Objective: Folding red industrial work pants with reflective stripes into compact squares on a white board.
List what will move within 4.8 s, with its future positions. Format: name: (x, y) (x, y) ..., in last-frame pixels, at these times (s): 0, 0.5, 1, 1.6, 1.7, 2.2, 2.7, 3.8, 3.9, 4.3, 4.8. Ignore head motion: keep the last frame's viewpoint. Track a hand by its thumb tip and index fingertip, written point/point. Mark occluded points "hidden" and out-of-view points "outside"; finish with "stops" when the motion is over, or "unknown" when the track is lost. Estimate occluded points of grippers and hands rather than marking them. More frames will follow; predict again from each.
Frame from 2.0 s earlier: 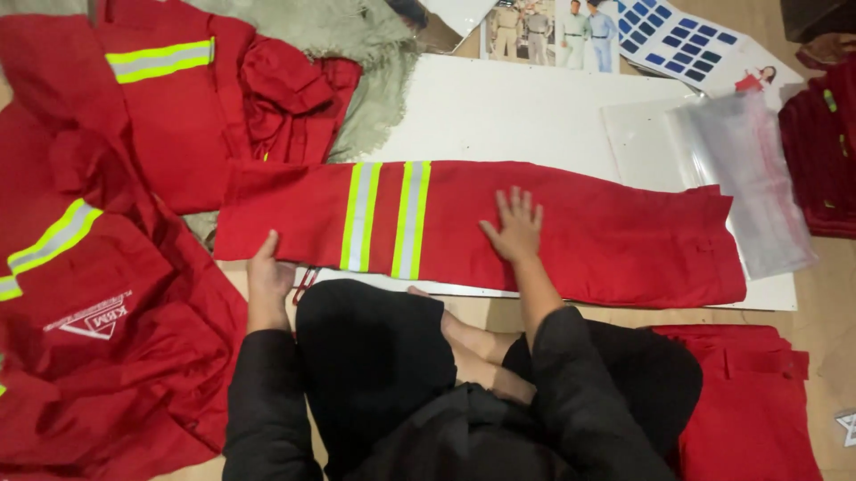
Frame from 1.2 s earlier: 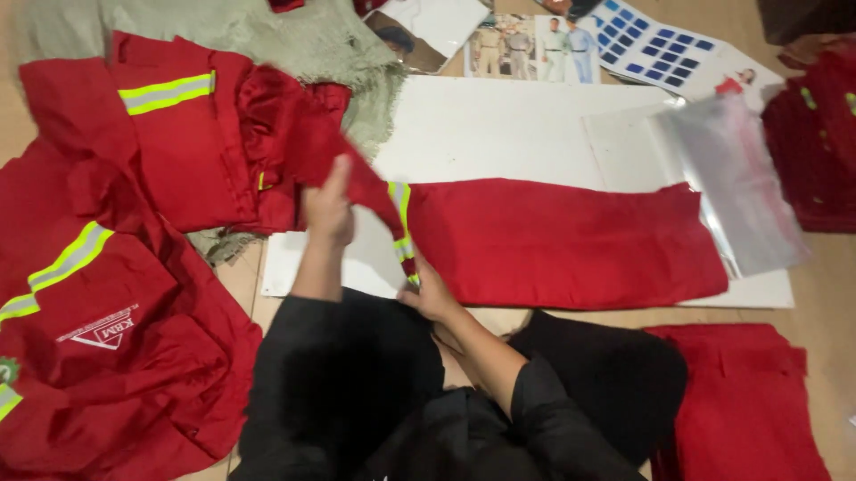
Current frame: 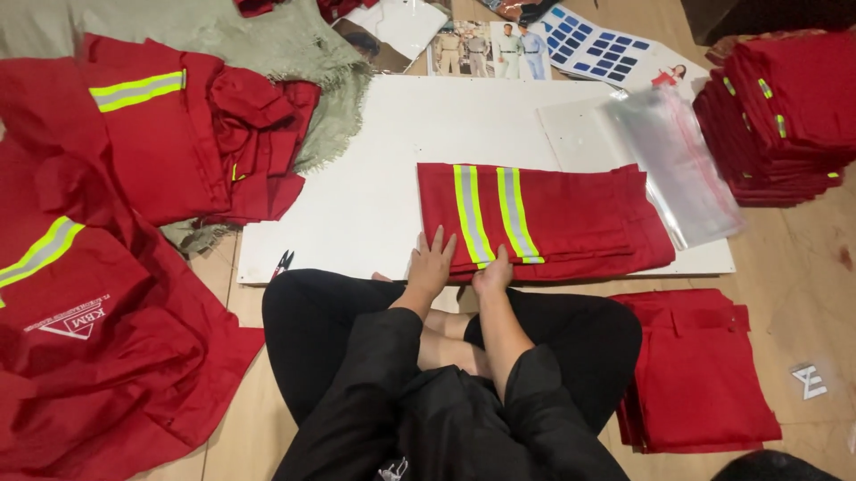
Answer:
red work pants with reflective stripes: (542, 223) (510, 221) stops
left hand: (441, 261)/(453, 236) (389, 240)/(396, 221) (394, 240)/(396, 238) (387, 252)/(392, 246) (389, 252)/(394, 246) (389, 254)/(392, 248) (394, 242)/(387, 245) (384, 248)/(376, 246) (384, 248)/(377, 246) (397, 226)/(386, 224) (402, 216)/(399, 184)
right hand: (505, 241)/(508, 247) (556, 231)/(557, 236) (584, 247)/(596, 255) (588, 257)/(592, 261) (586, 257)/(592, 259) (594, 268)/(597, 261) (578, 261)/(596, 254) (505, 191)/(535, 182) (518, 192)/(548, 184) (514, 190)/(545, 178) (478, 162)/(489, 153)

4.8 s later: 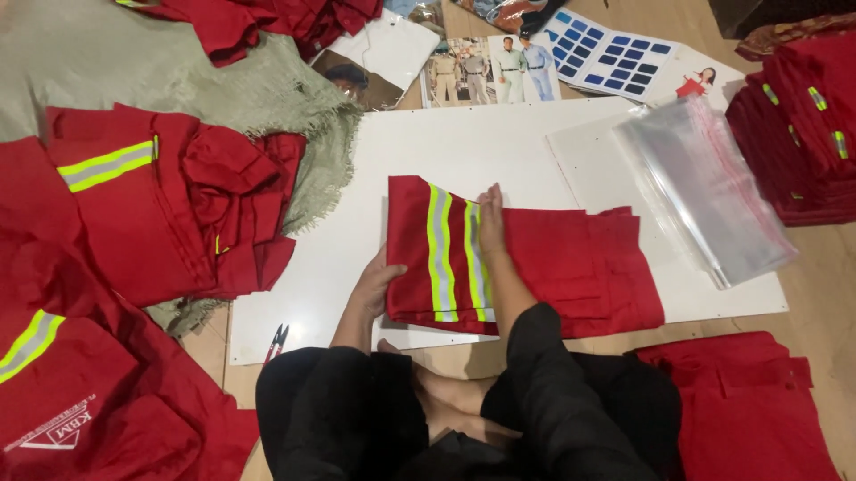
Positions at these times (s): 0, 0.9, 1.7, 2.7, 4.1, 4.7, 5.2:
red work pants with reflective stripes: (522, 265) (497, 252) (547, 243) (522, 229) (516, 264) (516, 274) (513, 275)
left hand: (405, 272)/(399, 233) (387, 261)/(377, 223) (497, 250)/(481, 225) (521, 274)/(535, 231) (516, 353)/(494, 319) (474, 244)/(456, 240) (452, 236)/(444, 229)
right hand: (485, 199)/(496, 185) (422, 332)/(454, 282) (499, 279)/(496, 284) (471, 294)/(462, 308) (537, 260)/(559, 241) stops

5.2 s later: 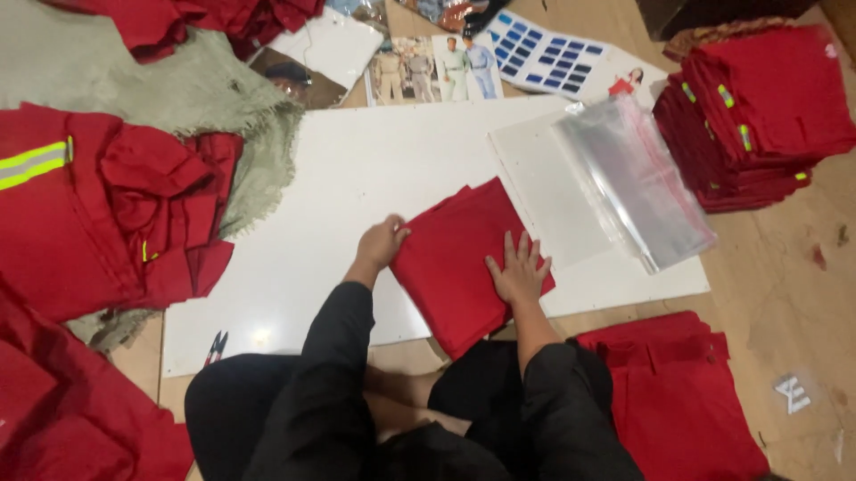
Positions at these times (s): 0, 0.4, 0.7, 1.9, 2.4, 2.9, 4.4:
red work pants with reflective stripes: (468, 265) (464, 262) (461, 259) (456, 261) (463, 265) (474, 245) (434, 258)
left hand: (409, 229)/(401, 223) (432, 243)/(432, 232) (455, 308)/(434, 249) (451, 302)/(428, 247) (450, 306)/(429, 251) (478, 339)/(470, 305) (392, 262)/(381, 266)
right hand: (488, 254)/(508, 234) (486, 253)/(507, 233) (480, 253)/(502, 231) (496, 226)/(509, 208) (501, 262)/(523, 257) (518, 232)/(530, 226) (417, 309)/(426, 276)

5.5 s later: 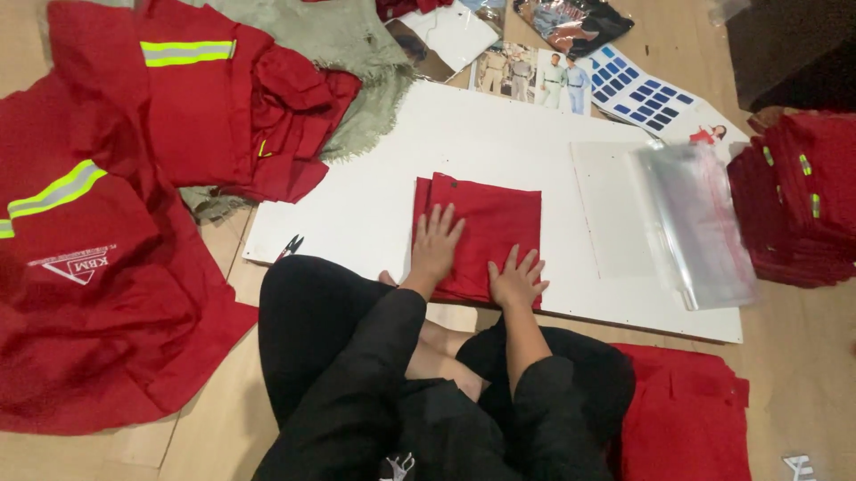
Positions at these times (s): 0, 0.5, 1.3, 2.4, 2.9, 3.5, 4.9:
left hand: (451, 242)/(461, 220) (464, 251)/(457, 217) (468, 253)/(454, 217) (434, 252)/(429, 230) (436, 262)/(424, 263) (442, 274)/(423, 265) (441, 255)/(430, 248)
right hand: (493, 261)/(516, 249) (463, 244)/(481, 224) (487, 205)/(511, 186) (524, 286)/(544, 268) (537, 279)/(549, 269) (534, 279)/(546, 276) (533, 273)/(544, 267)

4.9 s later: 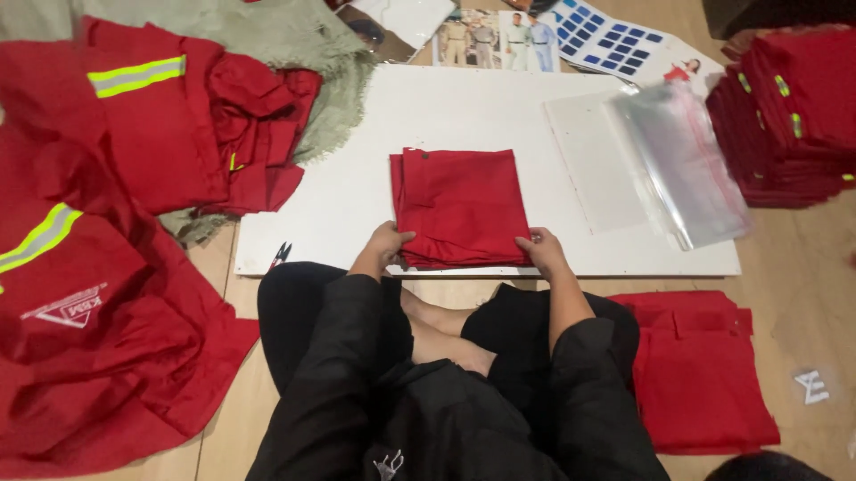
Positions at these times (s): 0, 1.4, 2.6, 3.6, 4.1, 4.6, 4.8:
red work pants with reflective stripes: (460, 208) (709, 272) (750, 440) (727, 427) (730, 418) (736, 404) (735, 392)
left hand: (418, 235)/(408, 230) (614, 259)/(614, 236) (673, 405)/(639, 362) (665, 446)/(667, 442) (660, 443)/(667, 439) (647, 438)/(650, 428) (643, 424)/(644, 406)
right hand: (514, 241)/(524, 233) (701, 338)/(725, 338) outside (725, 472)/(760, 479) (737, 468)/outside (681, 415)/(729, 429) (679, 408)/(725, 420)

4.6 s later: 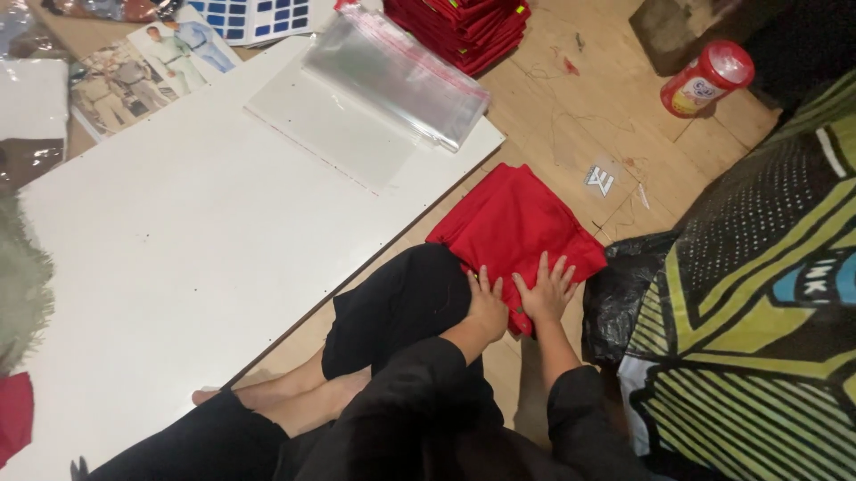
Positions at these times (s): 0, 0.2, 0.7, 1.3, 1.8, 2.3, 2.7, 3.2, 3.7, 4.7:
red work pants with reflective stripes: (522, 249) (513, 242) (433, 251) stops
red work pants with reflective stripes: hidden hidden outside outside outside outside outside (221, 238) (189, 255) (195, 246)
left hand: (500, 315)/(500, 302) (487, 312)/(482, 294) (422, 326)/(427, 288) (144, 344)/(120, 337) outside outside (85, 328)/(82, 334) (158, 350)/(159, 351) (192, 352)/(168, 340) (204, 360)/(167, 328)
right hand: (513, 272)/(545, 252) (509, 268)/(539, 248) (442, 227)/(454, 208) (251, 323)/(244, 293) (239, 342)/(240, 304) (232, 339)/(231, 301) (233, 339)/(229, 299) (303, 233)/(341, 226) (289, 249)/(286, 226) (268, 242)/(283, 221)

